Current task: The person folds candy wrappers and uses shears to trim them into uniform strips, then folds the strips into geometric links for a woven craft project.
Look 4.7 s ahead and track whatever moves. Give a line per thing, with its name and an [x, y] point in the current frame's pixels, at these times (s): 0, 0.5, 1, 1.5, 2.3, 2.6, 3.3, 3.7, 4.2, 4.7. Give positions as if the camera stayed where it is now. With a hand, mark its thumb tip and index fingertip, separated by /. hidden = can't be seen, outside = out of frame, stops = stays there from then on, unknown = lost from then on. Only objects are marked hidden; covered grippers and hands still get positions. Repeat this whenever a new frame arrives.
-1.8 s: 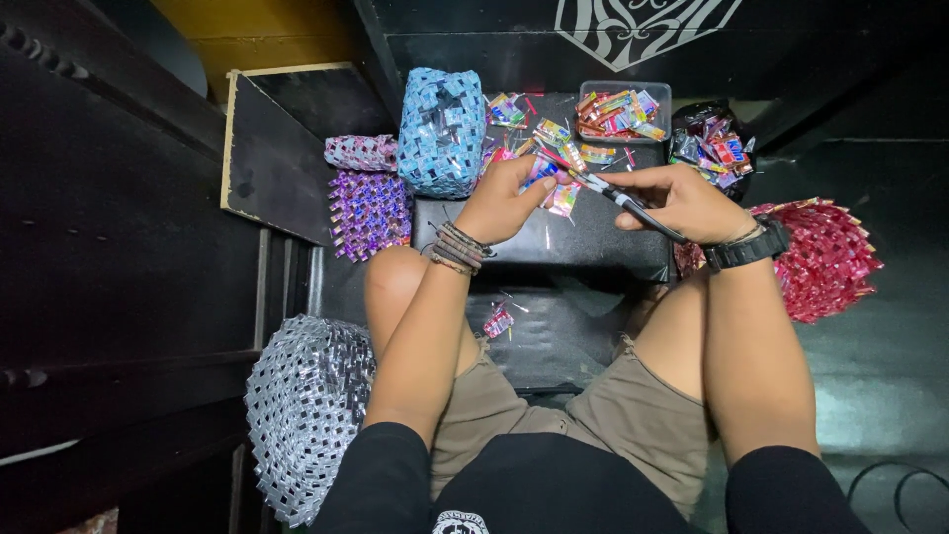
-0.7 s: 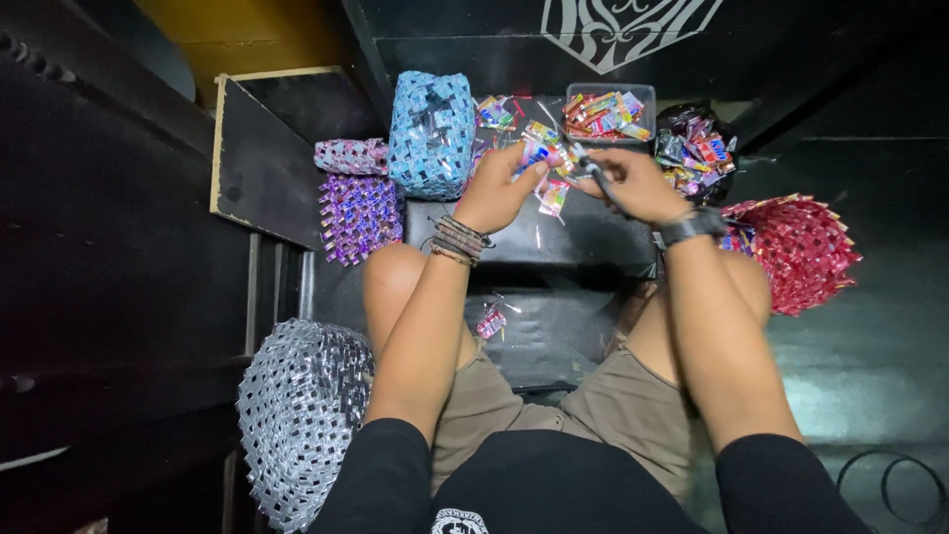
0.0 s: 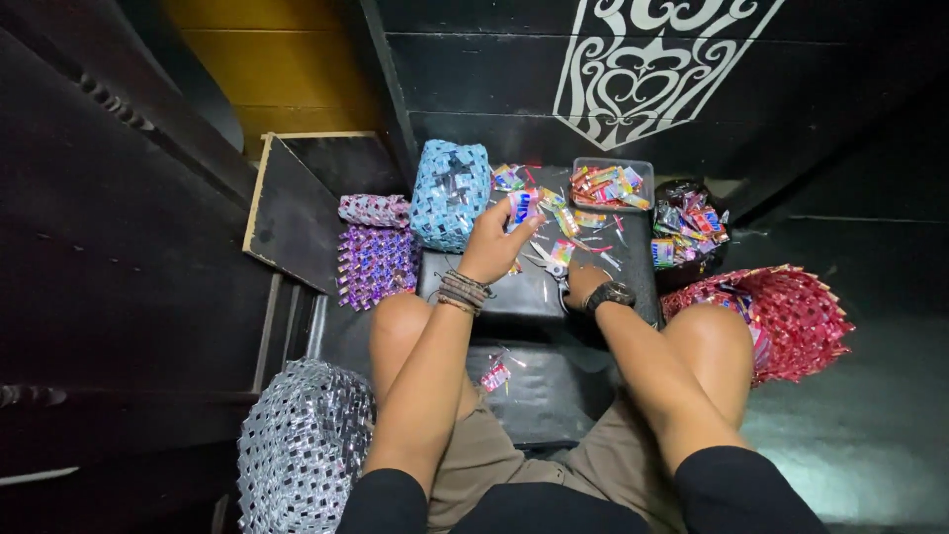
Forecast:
pink and blue wrapper with silver lining: [522, 206] [524, 195] [563, 211] [560, 231] [568, 222] [556, 225] [562, 238] [564, 233] [547, 255] [579, 214]
left hand: [537, 220]/[538, 211] [523, 207]/[533, 175] [548, 223]/[571, 202] [553, 225]/[562, 211] [559, 231]/[564, 231] [544, 229]/[552, 218] [547, 238]/[555, 250] [553, 242]/[554, 253] [549, 222]/[564, 237] [552, 219]/[552, 218]
right hand: [564, 297]/[576, 267] [552, 263]/[568, 251] [566, 227]/[562, 228] [560, 251]/[567, 255] [577, 232]/[574, 216] [557, 237]/[559, 235] [572, 237]/[565, 237] [565, 251]/[564, 247] [552, 261]/[565, 269] [596, 213]/[586, 230]

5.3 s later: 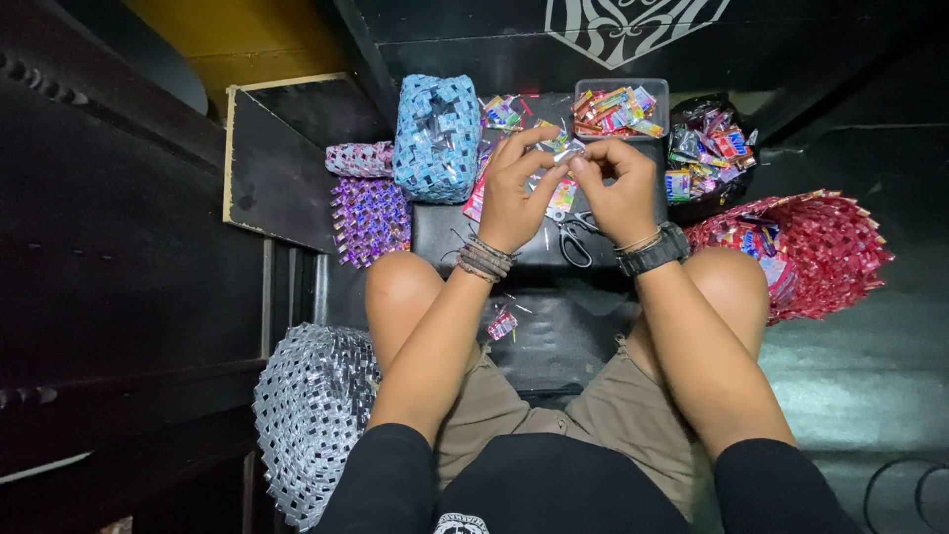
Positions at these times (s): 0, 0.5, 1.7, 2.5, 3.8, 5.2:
left hand: [566, 164]/[561, 171] [555, 164]/[555, 176] [567, 186]/[558, 187] [553, 169]/[553, 182] stops
right hand: [572, 159]/[577, 159] [563, 180]/[570, 180] [580, 178]/[574, 186] [585, 162]/[581, 171] [566, 169]/[570, 176] [574, 175]/[574, 187]

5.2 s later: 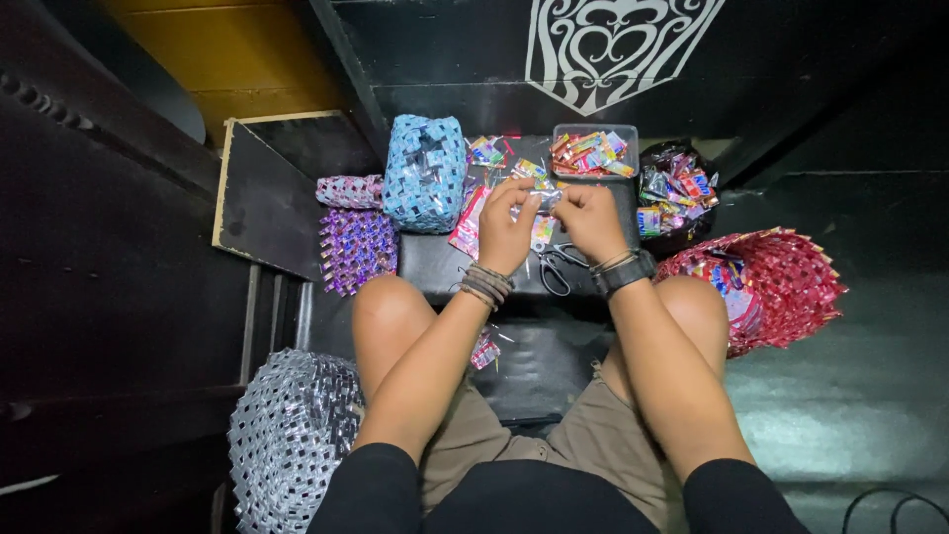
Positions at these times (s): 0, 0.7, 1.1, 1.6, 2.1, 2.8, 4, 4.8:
left hand: [537, 197]/[532, 209] [542, 198]/[537, 207] [539, 198]/[541, 207] [538, 194]/[538, 201] [524, 197]/[525, 207] [539, 200]/[535, 207] [552, 213]/[550, 198] [527, 197]/[534, 216]
right hand: [556, 207]/[556, 218] [550, 194]/[559, 191] [570, 194]/[573, 202] [540, 200]/[555, 204] [549, 208]/[548, 205] [569, 195]/[560, 196] [566, 211]/[560, 213] [548, 220]/[553, 216]

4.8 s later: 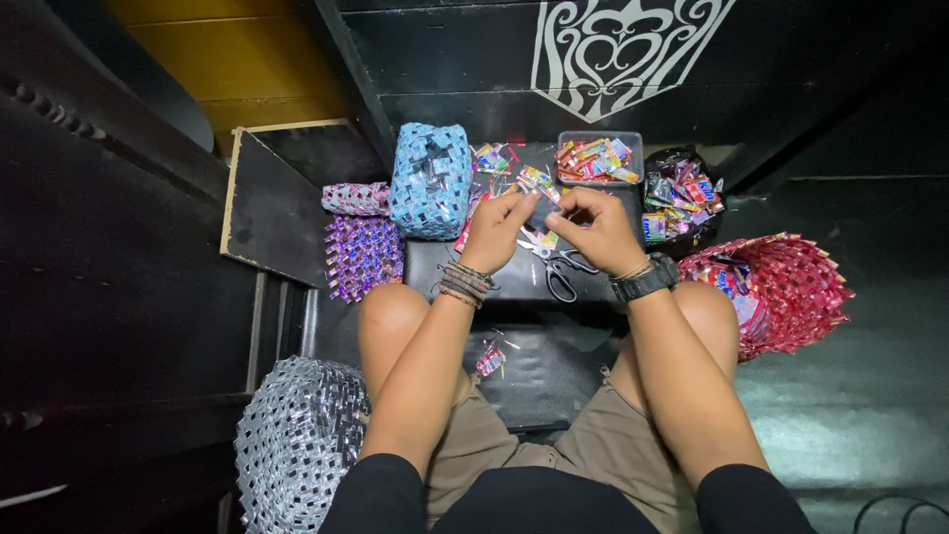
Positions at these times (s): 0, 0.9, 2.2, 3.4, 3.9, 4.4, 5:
left hand: [530, 200]/[537, 219] [529, 199]/[533, 192] [531, 199]/[532, 189] [512, 214]/[513, 205] [518, 222]/[521, 208] [525, 221]/[523, 205] [526, 214]/[523, 206]
right hand: [551, 223]/[556, 219] [560, 199]/[553, 203] [560, 195]/[558, 185] [543, 220]/[532, 214] [540, 210]/[535, 202] [533, 210]/[537, 210] [536, 205]/[539, 216]

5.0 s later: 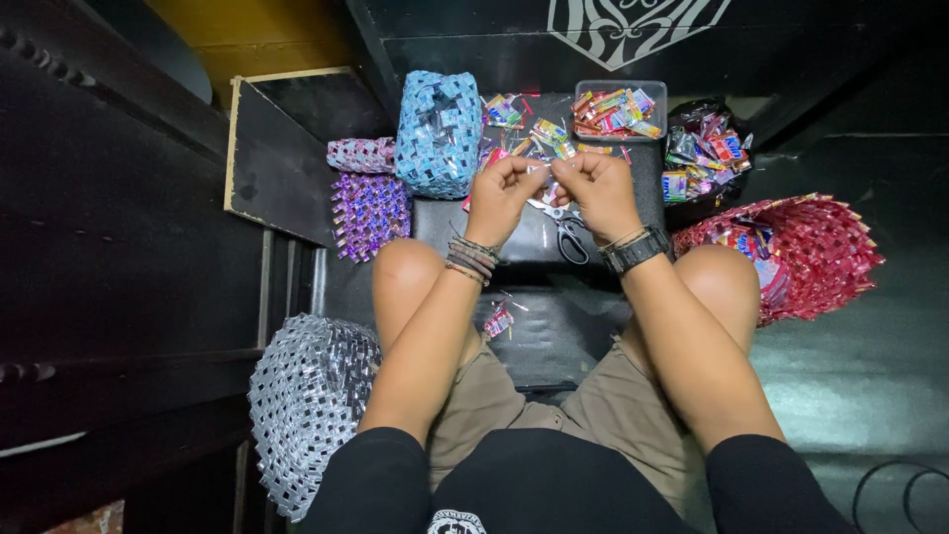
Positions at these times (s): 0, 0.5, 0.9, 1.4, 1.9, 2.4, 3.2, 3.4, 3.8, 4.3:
left hand: [544, 174]/[541, 164] [535, 170]/[535, 164] [531, 164]/[538, 167] [538, 167]/[538, 162] [538, 165]/[540, 169] [526, 164]/[534, 162] [532, 163]/[534, 167] [517, 157]/[525, 162] [544, 167]/[538, 164] [531, 163]/[533, 160]
right hand: [555, 163]/[558, 176] [569, 151]/[562, 172] [555, 161]/[556, 169] [554, 162]/[555, 166] [554, 159]/[556, 167] [565, 151]/[560, 164] [549, 165]/[548, 165] [552, 162]/[542, 163] [552, 165]/[545, 162] [565, 154]/[558, 156]

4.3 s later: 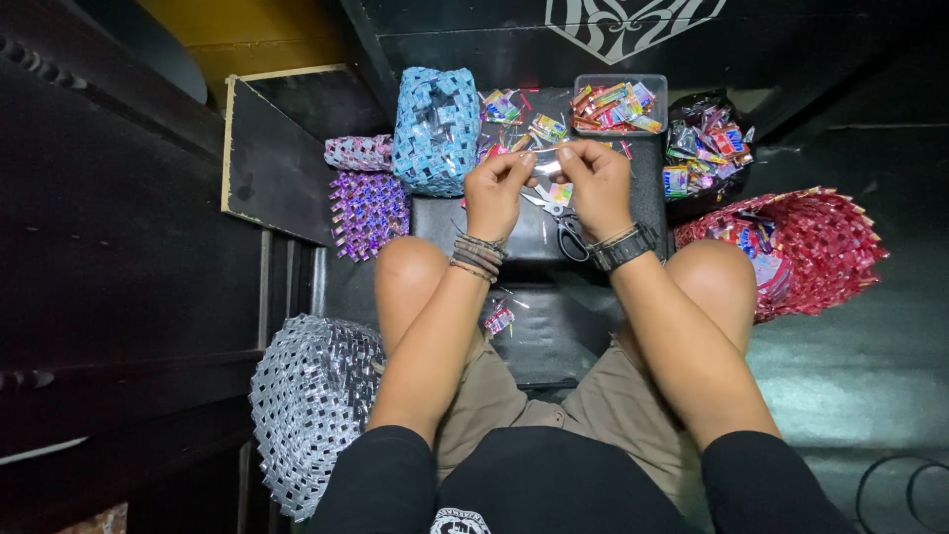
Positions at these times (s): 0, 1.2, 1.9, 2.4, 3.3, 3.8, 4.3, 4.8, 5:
pink and blue wrapper with silver lining: [546, 162] [549, 155] [548, 156] [545, 153] [540, 161] [539, 162] [543, 169] [540, 176] [548, 185]
left hand: [530, 160]/[532, 157] [528, 149]/[532, 145] [546, 174]/[537, 146] [532, 166]/[528, 141] [516, 160]/[524, 155] [520, 160]/[525, 158] [526, 170]/[538, 153] [518, 174]/[537, 153] [535, 178]/[546, 163]
right hand: [564, 150]/[557, 152] [582, 147]/[565, 135] [567, 160]/[563, 151] [557, 161]/[558, 149] [545, 166]/[552, 159] [540, 173]/[549, 167] [558, 168]/[555, 173] [559, 185]/[561, 190] [567, 194]/[572, 200]

